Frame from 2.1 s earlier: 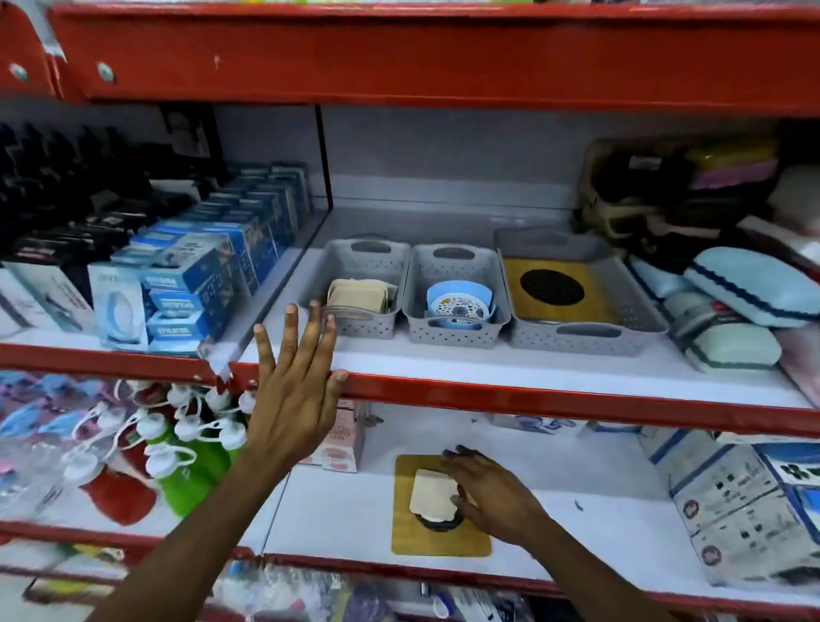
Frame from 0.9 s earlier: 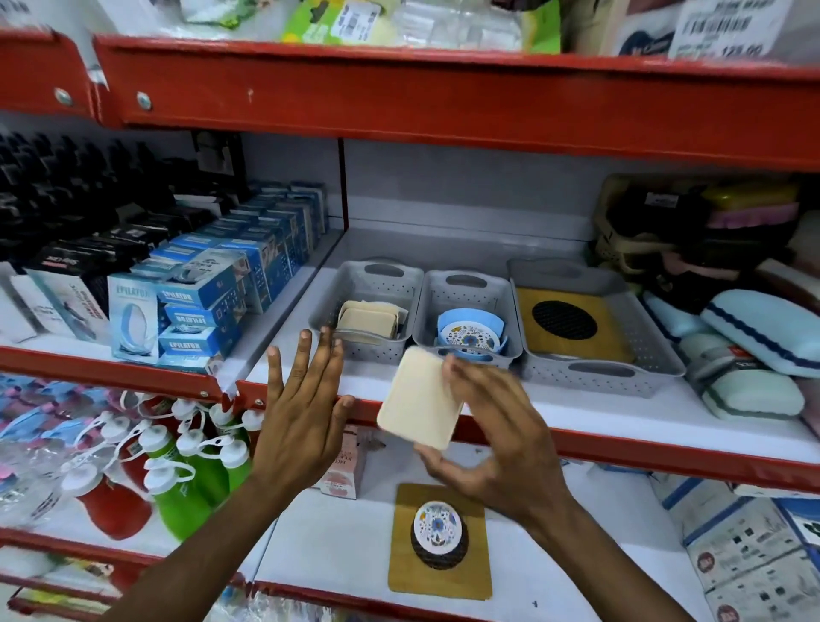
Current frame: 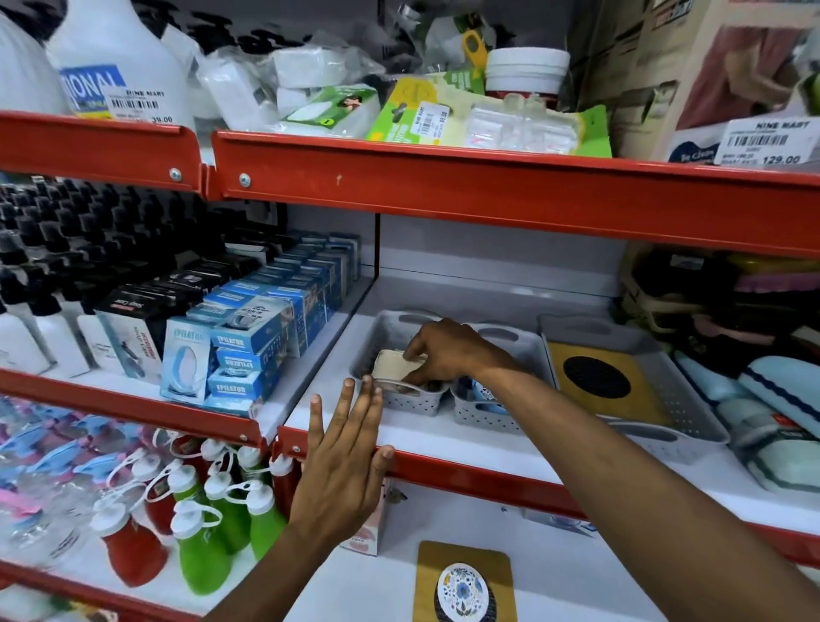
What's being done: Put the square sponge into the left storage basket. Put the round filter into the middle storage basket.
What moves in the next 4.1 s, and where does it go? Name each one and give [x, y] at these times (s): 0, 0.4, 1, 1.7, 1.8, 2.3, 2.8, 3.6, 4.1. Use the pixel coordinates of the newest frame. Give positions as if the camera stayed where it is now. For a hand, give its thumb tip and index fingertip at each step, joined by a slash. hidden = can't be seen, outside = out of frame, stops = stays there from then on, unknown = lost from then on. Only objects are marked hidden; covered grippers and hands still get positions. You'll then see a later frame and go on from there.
round white floral filter: [463, 593] [463, 593] [463, 593] [461, 592] [459, 581] [476, 505] [485, 441] [501, 383] [503, 390]
right hand: [404, 381]/[410, 360] [409, 363]/[411, 309] [482, 573]/[453, 537] [447, 615]/[463, 559] [447, 611]/[463, 546] [472, 545]/[507, 460] [467, 481]/[515, 400] [487, 385]/[520, 377] [501, 387]/[516, 343]

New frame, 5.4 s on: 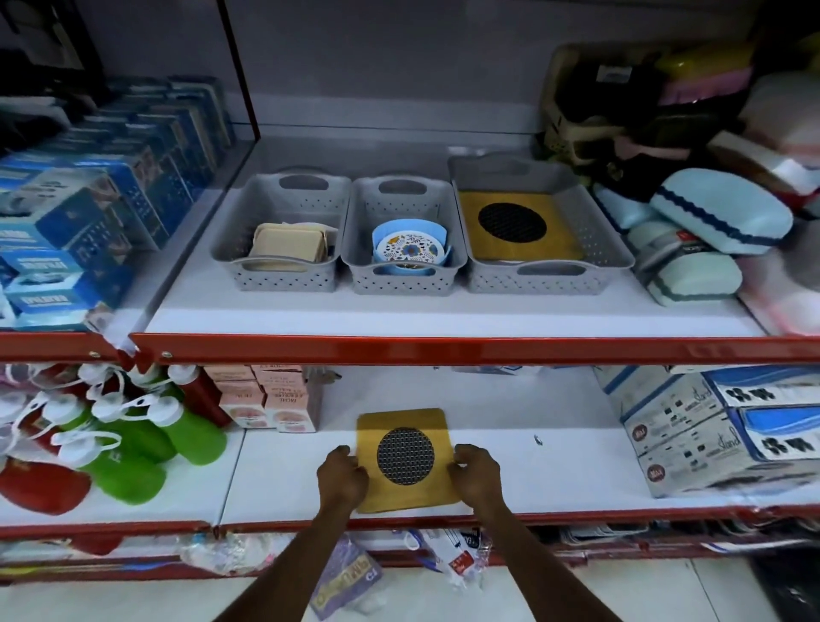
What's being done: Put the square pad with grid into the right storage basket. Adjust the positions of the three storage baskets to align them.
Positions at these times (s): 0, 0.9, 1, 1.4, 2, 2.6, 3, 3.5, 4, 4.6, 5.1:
yellow square pad with black grid: [406, 458] [421, 358] [427, 336] [441, 319] [534, 198] [525, 223] [525, 228] [526, 227] [523, 217] [516, 218] [516, 218]
left hand: [358, 471]/[352, 454] [326, 389]/[322, 353] [327, 369]/[321, 333] [342, 344]/[334, 315] [462, 205]/[468, 175] [491, 213]/[504, 189] [511, 252]/[513, 236] [506, 250]/[509, 243] [508, 231]/[515, 234] [375, 227]/[399, 246] [364, 230]/[390, 256]
right hand: [456, 468]/[451, 458] [510, 389]/[511, 346] [529, 371]/[523, 323] [536, 341]/[536, 303] [609, 210]/[603, 194] [592, 211]/[590, 229] [562, 253]/[555, 241] [565, 249]/[570, 254] [554, 242]/[571, 242] [443, 232]/[418, 241] [439, 241]/[457, 259]

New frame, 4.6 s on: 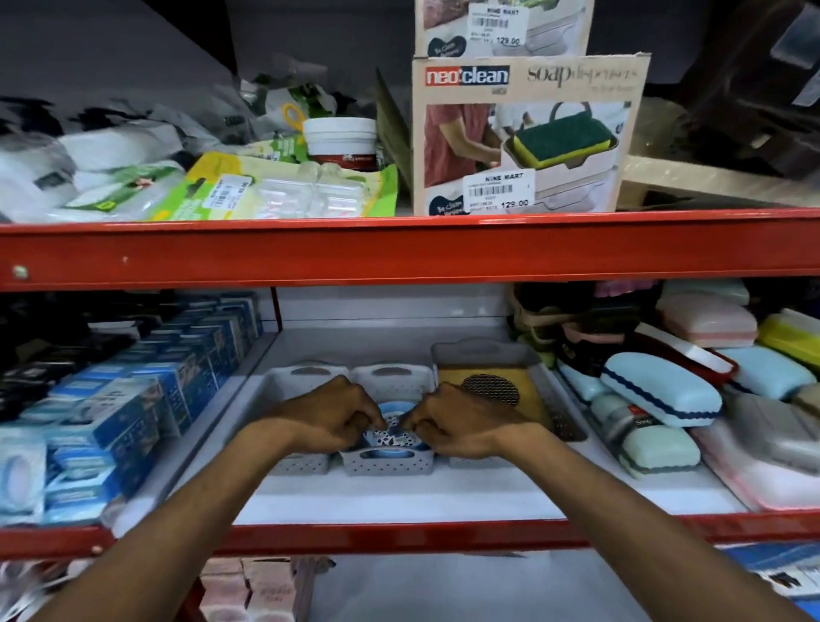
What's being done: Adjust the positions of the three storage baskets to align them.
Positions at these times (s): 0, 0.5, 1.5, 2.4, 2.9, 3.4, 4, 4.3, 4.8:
beige square sponge: hidden hidden [290, 428] [284, 441] [271, 471] stops
round white floral filter: [389, 432] [386, 429] hidden [372, 436] [372, 436] [376, 430] [384, 460] [385, 472] [390, 474]
small gray storage basket: [297, 413] [297, 413] [297, 413] [286, 427] [274, 452] stops
small gray storage basket: [389, 421] [389, 421] [389, 421] [389, 421] [389, 421] [384, 419] [384, 446] [384, 451] [387, 452]
left hand: [361, 417]/[383, 431] [350, 423]/[375, 440] [246, 438]/[276, 444] [226, 490]/[254, 465] [213, 529]/[239, 507] [236, 552]/[270, 513] [241, 549]/[271, 516] [244, 544]/[269, 514] [243, 538]/[268, 514]
right hand: [417, 419]/[399, 426] [415, 426]/[433, 441] [292, 450]/[316, 456] [295, 470]/[261, 453] [272, 517]/[244, 498] [377, 465]/[363, 438] [392, 519]/[360, 464] [376, 518]/[363, 472] [378, 507]/[358, 483]

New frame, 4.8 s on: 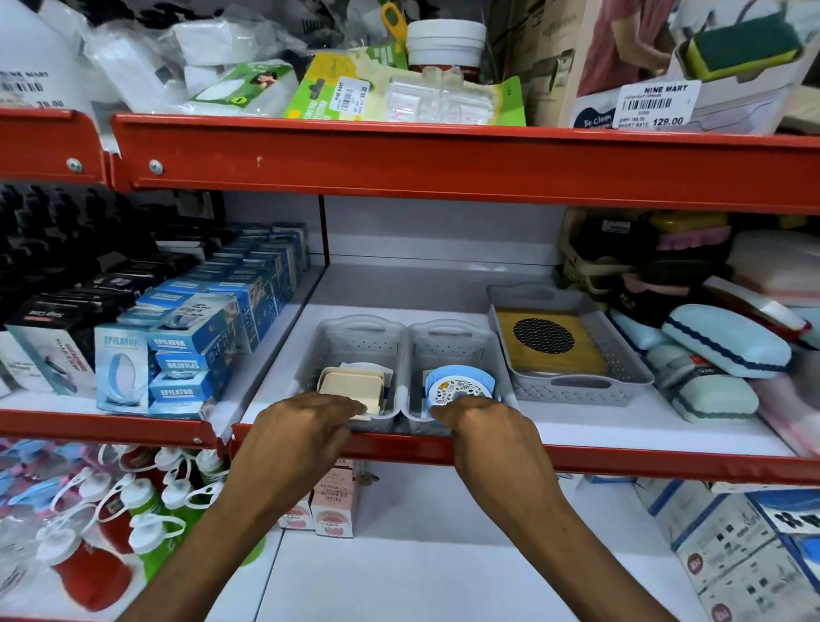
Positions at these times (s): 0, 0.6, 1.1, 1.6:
yellow square pad with black grid: [545, 337] [547, 337] [552, 353] [558, 367]
large gray storage basket: [564, 345] [565, 343] [571, 362] [579, 375]
right hand: [458, 422]/[436, 401] [573, 405]/[534, 370] [583, 438]/[537, 393] [573, 449]/[549, 419]

